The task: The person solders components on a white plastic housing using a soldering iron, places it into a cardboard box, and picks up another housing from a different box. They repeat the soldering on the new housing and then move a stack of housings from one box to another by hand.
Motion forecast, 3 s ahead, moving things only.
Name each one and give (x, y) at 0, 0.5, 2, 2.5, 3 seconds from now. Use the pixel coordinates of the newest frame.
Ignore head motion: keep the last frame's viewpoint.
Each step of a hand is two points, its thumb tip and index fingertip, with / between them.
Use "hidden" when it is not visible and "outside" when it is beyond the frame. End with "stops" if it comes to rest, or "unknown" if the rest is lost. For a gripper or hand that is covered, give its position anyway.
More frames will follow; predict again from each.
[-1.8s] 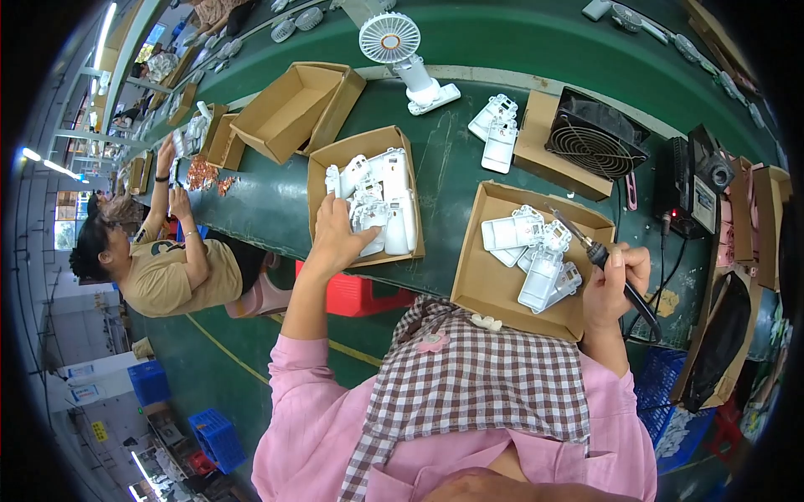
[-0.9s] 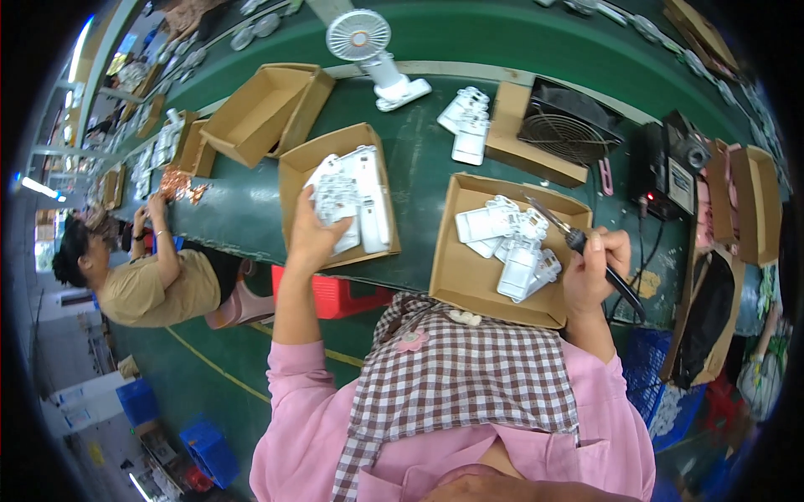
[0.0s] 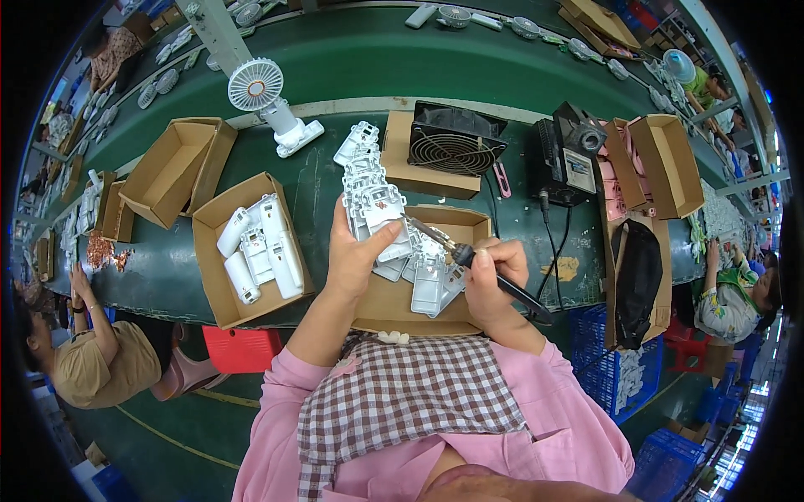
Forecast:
black soldering iron: (465, 256) (453, 246) (450, 246) (468, 251) (450, 249)
right hand: (479, 255)/(486, 259) (464, 241)/(473, 248) (462, 242)/(470, 248) (482, 249)/(485, 253) (459, 247)/(469, 254)

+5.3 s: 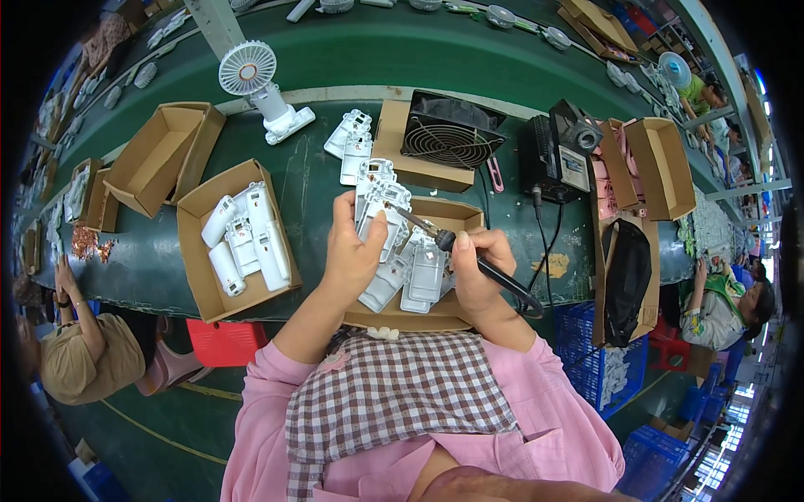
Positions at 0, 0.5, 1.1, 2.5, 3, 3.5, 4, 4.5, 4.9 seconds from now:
left hand: (381, 216)/(365, 198) (382, 216)/(361, 196) (384, 218)/(367, 198) (394, 223)/(376, 196) (381, 215)/(379, 206) (382, 216)/(380, 206) (384, 219)/(384, 210) (386, 221)/(384, 210) (380, 215)/(384, 201)
right hand: (458, 239)/(465, 247) (457, 238)/(464, 249) (462, 235)/(468, 245) (472, 247)/(477, 249) (454, 238)/(461, 247) unknown

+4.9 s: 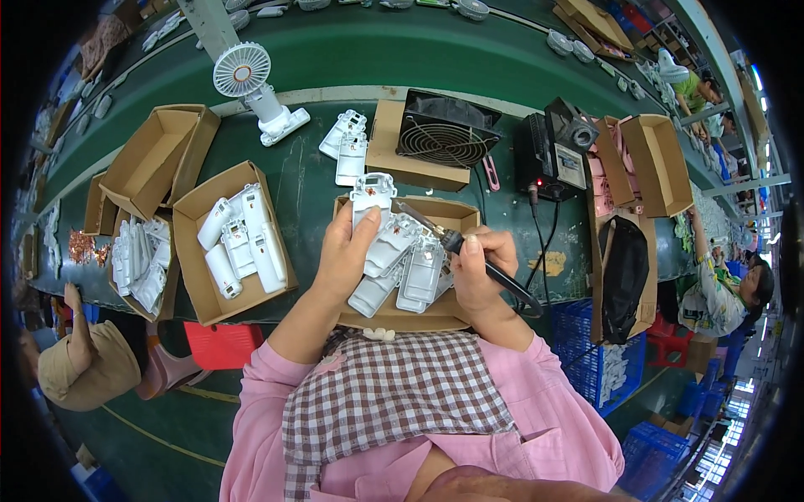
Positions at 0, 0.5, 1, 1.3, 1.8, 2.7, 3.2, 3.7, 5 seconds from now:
black soldering iron: (454, 242) (438, 238) (439, 238) (438, 238) (436, 238) (457, 238) stops
stack of white plastic housings: (373, 206) (377, 217) (378, 217) (382, 221) (384, 221) (394, 255) stops
left hand: (376, 215)/(380, 201) (376, 215)/(387, 211) (376, 215)/(387, 212) (379, 219)/(390, 215) (383, 222)/(389, 219) (238, 271)/(206, 242) (214, 259)/(208, 237) (253, 262)/(232, 255) (243, 245)/(235, 235)
right hand: (468, 241)/(473, 245) (448, 238)/(455, 243) (450, 235)/(457, 243) unknown

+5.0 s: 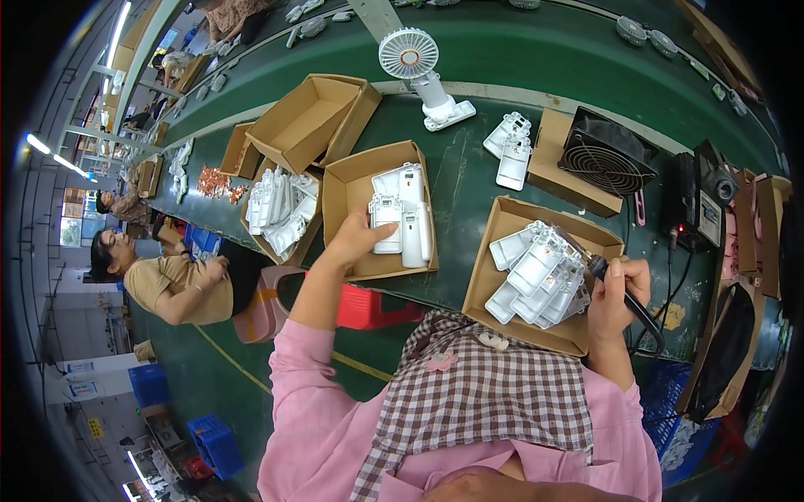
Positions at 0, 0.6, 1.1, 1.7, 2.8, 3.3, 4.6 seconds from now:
black soldering iron: (599, 267) (599, 265) (600, 267) (612, 272) (583, 269) (584, 268) (601, 279)
stack of white plastic housings: (388, 220) (385, 191) (342, 185) (483, 217) (528, 220) (528, 221) (524, 214)
left hand: (391, 218)/(384, 207) (381, 209)/(372, 180) (354, 194)/(336, 180) (498, 246)/(494, 203) (539, 239)/(532, 208) (541, 241)/(532, 208) (533, 237)/(524, 204)
right hand: (614, 261)/(615, 275) (613, 260)/(615, 273) (616, 262)/(616, 274) (630, 273)/(628, 279) (596, 266)/(599, 277) (594, 267)/(599, 274) (612, 282)/(618, 284)

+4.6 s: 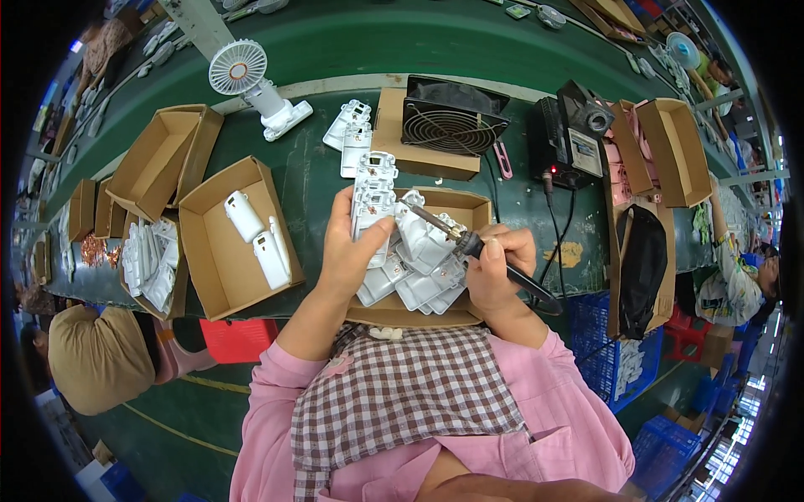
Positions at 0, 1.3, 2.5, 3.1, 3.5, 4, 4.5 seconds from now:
black soldering iron: (471, 243) (449, 242) (460, 244) (443, 239) stops
right hand: (485, 243)/(493, 243) (460, 239)/(468, 246) (478, 243)/(482, 247) (455, 236)/(465, 245) stops

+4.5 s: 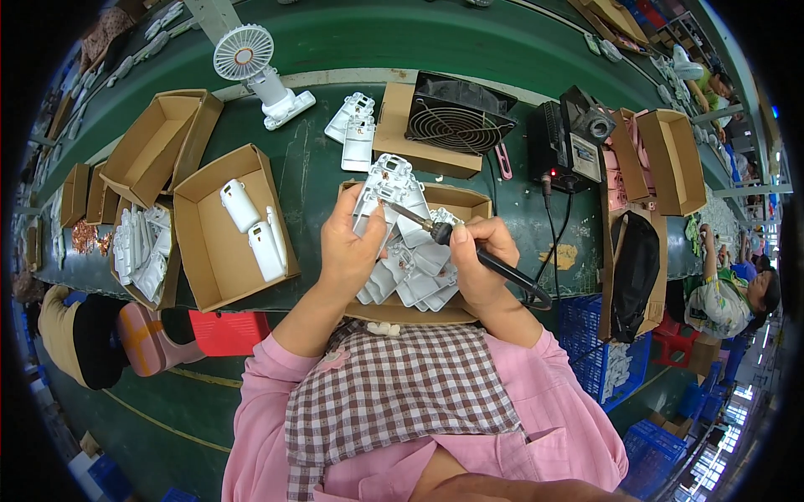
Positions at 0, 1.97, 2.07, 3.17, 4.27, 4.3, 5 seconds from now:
black soldering iron: (442, 233) (446, 235) (446, 235) hidden (465, 229) stops
stack of white plastic housings: (383, 196) (380, 211) (382, 211) (386, 214) (384, 237) stops
small bunch of white plastic housings: (254, 227) (254, 227) (254, 227) (254, 227) (249, 226) (249, 225) (235, 206)
left hand: (383, 210)/(380, 191) (383, 206)/(392, 200) (383, 206)/(393, 200) (388, 210)/(397, 203) (269, 257)/(242, 229) (269, 258)/(240, 228) (244, 212)/(218, 189)

